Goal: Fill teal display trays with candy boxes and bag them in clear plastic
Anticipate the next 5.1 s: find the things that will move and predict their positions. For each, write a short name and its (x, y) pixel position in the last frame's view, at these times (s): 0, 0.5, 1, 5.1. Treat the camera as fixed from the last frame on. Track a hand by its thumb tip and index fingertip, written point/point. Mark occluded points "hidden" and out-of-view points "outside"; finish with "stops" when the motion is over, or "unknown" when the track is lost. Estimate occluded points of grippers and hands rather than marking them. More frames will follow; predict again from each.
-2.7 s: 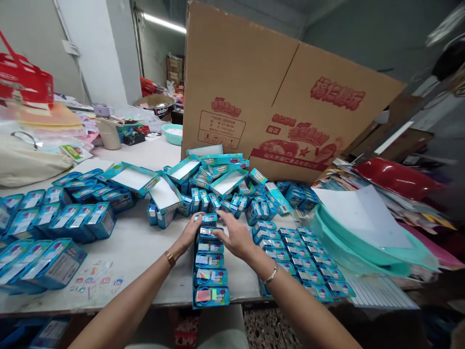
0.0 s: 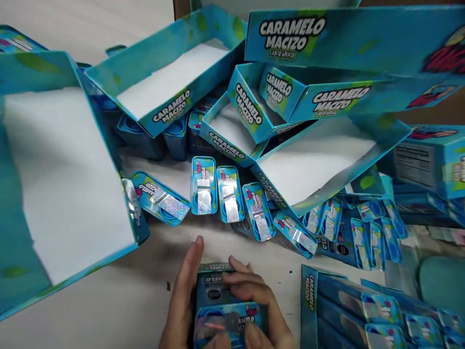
teal display tray filled with candy boxes: (229, 325) outside outside outside
left hand: (201, 281)/(191, 234) outside/(160, 299) outside/(300, 298) unknown
right hand: (241, 306)/(224, 286) outside/(298, 324) unknown

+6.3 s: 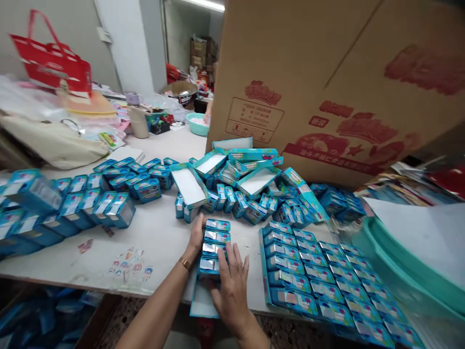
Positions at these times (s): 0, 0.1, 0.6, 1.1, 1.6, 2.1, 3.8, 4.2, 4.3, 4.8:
teal display tray: (208, 287) (208, 287) (205, 288) (209, 287) (216, 277) (215, 271) (370, 264) stops
row of four blue candy boxes: (215, 248) (214, 248) (209, 253) (216, 248) (216, 248) (217, 240) (366, 251) stops
pair of blue candy boxes: (185, 208) (185, 208) (185, 208) (154, 254) (211, 293) (213, 281) (405, 308) stops
teal display tray: (189, 185) (189, 185) (189, 185) (189, 185) (189, 185) (189, 185) (189, 185) (179, 196) (180, 199) (149, 249)
right hand: (214, 273)/(218, 248) (216, 273)/(215, 250) (212, 276)/(214, 251) (206, 301)/(230, 259) (219, 312)/(234, 278) unknown

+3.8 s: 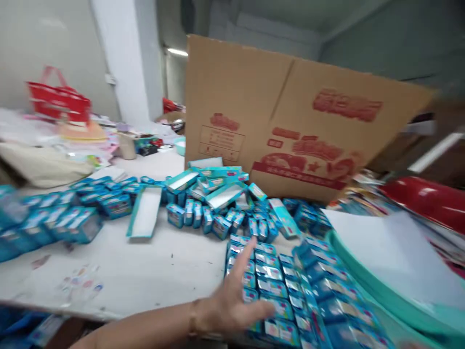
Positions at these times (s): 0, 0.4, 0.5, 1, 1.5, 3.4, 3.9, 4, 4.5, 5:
teal display tray: (145, 212) (145, 212) (146, 214) (104, 265) (98, 272) stops
row of four blue candy boxes: (191, 215) (191, 215) (191, 215) (187, 217) (192, 213) (92, 245) (108, 237) (116, 239) (145, 248) (145, 248)
left hand: (264, 299)/(248, 241) (146, 232)/(141, 220) (140, 240)/(141, 235) (84, 303)/(91, 284) (180, 201)/(177, 201) (115, 206)/(115, 217) (114, 210)/(116, 221) (119, 211)/(123, 222) (105, 237)/(94, 230) (82, 233)/(32, 234)

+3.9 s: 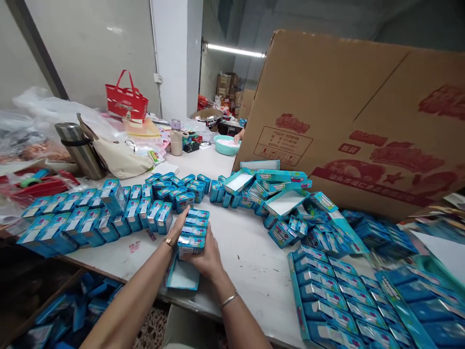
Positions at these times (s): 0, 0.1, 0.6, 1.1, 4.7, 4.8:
teal display tray: (185, 264) (185, 264) (185, 264) (185, 264) (239, 261) (241, 260)
row of four blue candy boxes: (194, 231) (201, 234) (232, 248) (232, 248) (241, 237) (243, 236)
small bunch of blue candy boxes: (156, 215) (156, 215) (156, 215) (156, 217) (244, 273) (244, 272)
single blue candy box: hidden hidden hidden hidden (288, 304) (290, 283)
left hand: (194, 205)/(194, 215) (198, 207)/(199, 217) (194, 231)/(181, 223) (167, 223)/(136, 219) (246, 287)/(224, 253) (247, 288)/(240, 258)

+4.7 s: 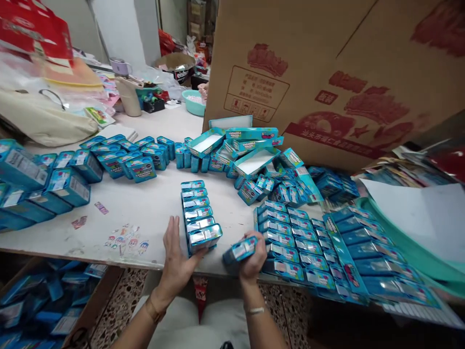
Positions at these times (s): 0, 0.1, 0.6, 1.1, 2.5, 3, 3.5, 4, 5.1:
teal display tray: (198, 223) (196, 222) (192, 218) (195, 222) (152, 221) (128, 226) (113, 219) (95, 212) (95, 212)
row of four blue candy boxes: (195, 200) (194, 198) (192, 196) (193, 200) (155, 202) (135, 204) (117, 201) (96, 198) (96, 198)
small bunch of blue candy boxes: (203, 233) (202, 232) (202, 232) (199, 235) (129, 240) (103, 244) hidden hidden (43, 245)
single blue candy box: (240, 252) (244, 235) (245, 229) (245, 229) (245, 229) (245, 229) (245, 229) (245, 229) (179, 248)
left hand: (202, 244)/(177, 218) (203, 245)/(190, 221) (196, 248)/(205, 235) (202, 250)/(184, 226) (148, 249)/(87, 242) (123, 249)/(54, 246) unknown
right hand: (258, 240)/(245, 236) (261, 228)/(249, 225) (216, 231)/(215, 212) (207, 229)/(206, 209) (160, 234)/(126, 213) (160, 236)/(133, 213) (210, 183)/(205, 177) (209, 176)/(210, 167) (174, 265)/(180, 211)

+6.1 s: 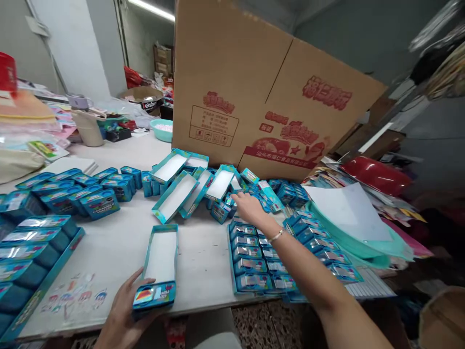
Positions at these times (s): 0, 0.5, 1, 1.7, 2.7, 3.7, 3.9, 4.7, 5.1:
teal display tray: (159, 267) (163, 267) (163, 267) (163, 267) (163, 267) (163, 267) (163, 267) (163, 267) (166, 275)
pair of blue candy boxes: (220, 210) (220, 210) (221, 204) (215, 201) (156, 225) (170, 234) (178, 235) (174, 237) (171, 240)
pair of blue candy boxes: hidden hidden (234, 208) (226, 211) (208, 232) (163, 268) stops
pair of blue candy boxes: hidden hidden hidden hidden hidden hidden (252, 207) (224, 220) (204, 229)
left hand: (156, 305)/(152, 281) (215, 236)/(210, 215) (223, 212)/(212, 191) (213, 208)/(214, 189) (164, 230)/(160, 203) (171, 252)/(180, 224) (178, 252)/(181, 224) (175, 235)/(175, 214) (167, 236)/(175, 224)
right hand: (235, 208)/(228, 198) (237, 202)/(225, 198) (241, 207)/(230, 199) (233, 217)/(223, 200) (216, 241)/(206, 217) (204, 240)/(204, 228) (260, 207)/(247, 195) unknown

